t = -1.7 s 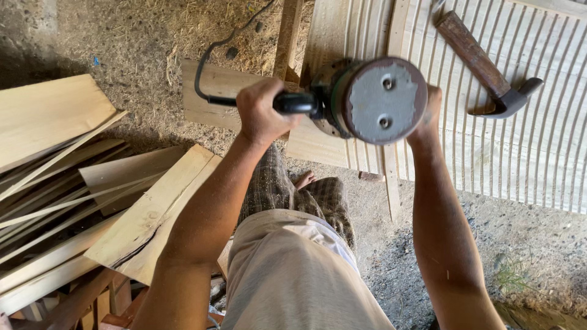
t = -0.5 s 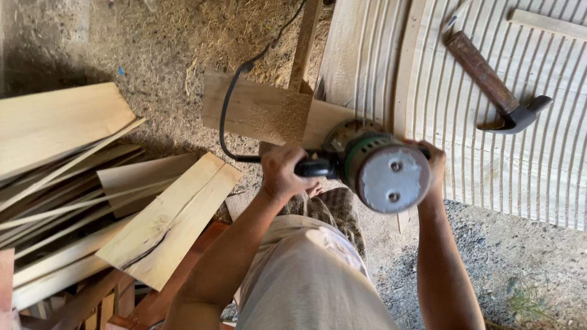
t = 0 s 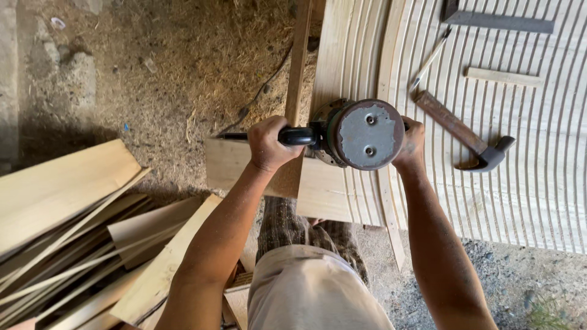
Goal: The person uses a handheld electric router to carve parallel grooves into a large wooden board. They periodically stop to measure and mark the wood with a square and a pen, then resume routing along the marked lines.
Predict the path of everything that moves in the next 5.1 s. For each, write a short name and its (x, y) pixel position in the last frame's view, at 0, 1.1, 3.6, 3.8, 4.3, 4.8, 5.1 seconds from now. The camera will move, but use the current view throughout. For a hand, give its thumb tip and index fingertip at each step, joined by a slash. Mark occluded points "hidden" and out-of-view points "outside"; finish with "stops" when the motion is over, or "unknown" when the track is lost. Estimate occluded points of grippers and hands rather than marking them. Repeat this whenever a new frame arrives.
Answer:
green and grey electric router: (356, 135) outside outside outside (470, 0) (584, 132) (568, 156)
left hand: (306, 128)/(289, 134) outside unknown
right hand: (385, 125)/(389, 123) (398, 16)/(394, 25) outside outside (483, 22)/(480, 21) outside (573, 146)/(570, 144)

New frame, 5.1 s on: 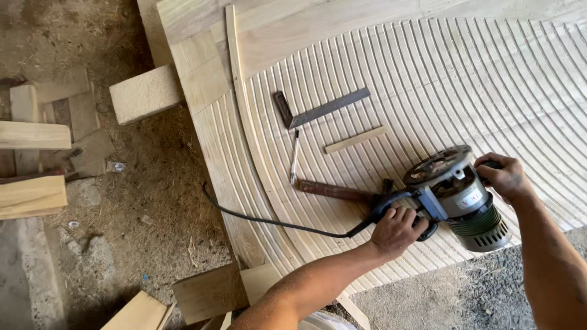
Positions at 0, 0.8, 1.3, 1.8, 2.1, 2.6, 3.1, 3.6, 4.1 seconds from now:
green and grey electric router: (461, 199) (418, 195) stops
metal try square: (321, 111) (316, 126) (224, 180) (259, 225) (284, 258) (288, 239) (169, 159) (157, 143) (162, 142)
white pen with black tip: (294, 156) (294, 156) (294, 156) (294, 156) (289, 178) (223, 172) (143, 165) (155, 145) (125, 122)
left hand: (412, 222)/(419, 218) (305, 133)/(306, 124) (220, 184)/(223, 172) (245, 232)/(250, 226) (285, 186)/(277, 193) (251, 189)/(256, 189) (154, 154)/(162, 148) (167, 134)/(167, 128) (146, 136)/(129, 124)
right hand: (479, 169)/(475, 167) (409, 212)/(411, 206) (283, 217)/(283, 212) (261, 224)/(255, 220) (293, 250)/(287, 253) (292, 233)/(289, 231) (189, 154)/(183, 156) (185, 146)/(178, 141) (180, 142)/(180, 138)

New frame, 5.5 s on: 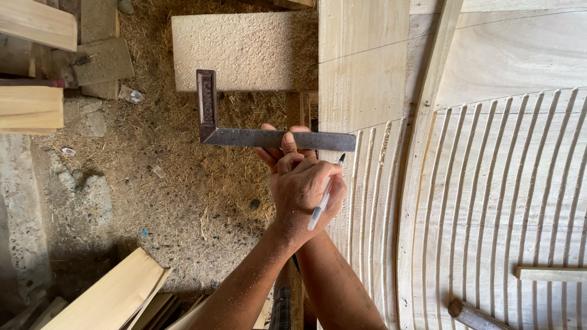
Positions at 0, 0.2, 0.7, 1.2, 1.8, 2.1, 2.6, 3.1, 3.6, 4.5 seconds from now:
metal try square: (264, 138) (264, 140) (264, 140) (231, 223) (304, 295) (280, 285) (272, 289) stops
white pen with black tip: (326, 194) (325, 194) (325, 195) outside outside outside outside outside outside outside
left hand: (340, 177)/(338, 171) (339, 177)/(337, 171) (339, 179)/(334, 176) outside/(229, 324) outside outside outside outside outside outside
right hand: (319, 159)/(298, 138) (320, 160)/(297, 137) (311, 163)/(296, 139) (250, 244)/(242, 241) outside (289, 325)/(281, 317) outside/(277, 323) outside/(274, 325) stops

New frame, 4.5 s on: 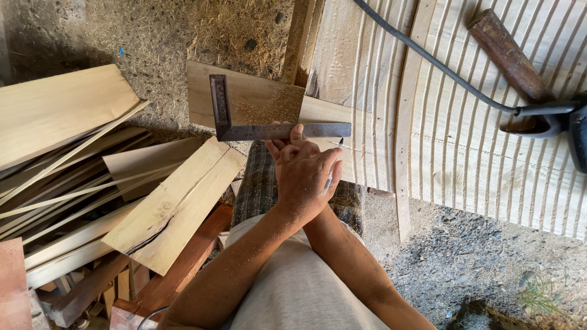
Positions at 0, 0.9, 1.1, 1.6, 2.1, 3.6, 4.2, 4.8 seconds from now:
green and grey electric router: (578, 131) (578, 131) (578, 131) (578, 131) outside outside stops
metal try square: (271, 132) (357, 168) (458, 201) (534, 181) (515, 192) stops
white pen with black tip: (332, 169) (330, 154) (388, 152) (486, 150) stops
claw hammer with wooden handle: (514, 64) (514, 64) (514, 64) (580, 90) outside (413, 236) (424, 224) (427, 221)
left hand: (339, 164)/(338, 149) (334, 155)/(345, 141) (415, 165)/(425, 156) (536, 90)/(567, 64) (557, 9)/outside (416, 222)/(447, 229) (396, 181)/(394, 178) (393, 186)/(399, 187)
right hand: (306, 135)/(286, 129) (383, 171)/(370, 168) (481, 204)/(461, 199) (579, 186)/(562, 175) outside (396, 201)/(419, 192) (444, 259)/(448, 261) (444, 246)/(454, 242)

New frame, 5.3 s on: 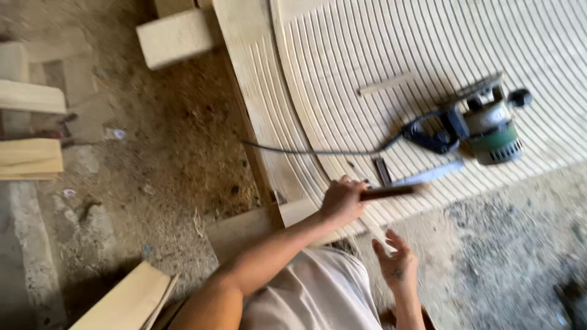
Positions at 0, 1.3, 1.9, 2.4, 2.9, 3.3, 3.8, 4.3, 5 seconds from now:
green and grey electric router: (482, 122) (482, 122) (482, 122) (482, 122) (482, 122) (482, 122) (482, 122) (482, 122) (495, 117)
claw hammer with wooden handle: (378, 192) (307, 130) (305, 136) (310, 135) (271, 30) (271, 23) (276, 29) (323, 33) (332, 44)
long thin wooden guide strip: (299, 110) (292, 85) (292, 97) (294, 103) (299, 110) (297, 103) (298, 105) (304, 118) (299, 97)
left hand: (358, 196)/(356, 198) (313, 70)/(308, 83) (307, 73)/(305, 87) (319, 87)/(317, 101) outside outside outside outside (438, 146)/(453, 131)
right hand: (372, 242)/(389, 230) (324, 162)/(327, 152) (325, 163)/(329, 154) (329, 169)/(331, 159) (330, 168)/(332, 158) (331, 171)/(333, 160) stops

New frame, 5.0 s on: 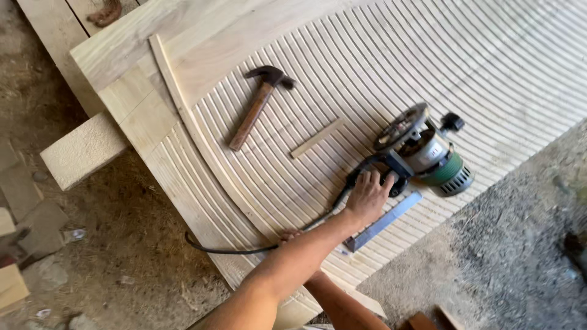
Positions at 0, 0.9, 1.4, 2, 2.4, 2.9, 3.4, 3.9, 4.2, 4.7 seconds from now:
green and grey electric router: (422, 153) (171, 149) (87, 145) (118, 146) (128, 153) (134, 160) (127, 161) (126, 165) (126, 166) (122, 174)
long thin wooden guide strip: (225, 179) (232, 182) (216, 167) (217, 171) (215, 171) (229, 182) (211, 187) (213, 183) (210, 183) (236, 193)
left hand: (377, 191)/(387, 173) (168, 210)/(168, 195) (102, 192)/(99, 185) (118, 170)/(113, 170) (118, 171)/(112, 169) (124, 159)/(98, 156) (114, 176)/(94, 179) (118, 179)/(113, 177) (117, 178)/(111, 175) (116, 173)/(100, 176)
right hand: (281, 248)/(278, 236) (276, 236)/(270, 218) (268, 233)/(263, 216) (265, 230)/(258, 216) (263, 230)/(257, 216) (272, 232)/(261, 220) (247, 245)/(242, 216) (254, 232)/(247, 214) (253, 232)/(246, 212) (312, 279)/(327, 259)

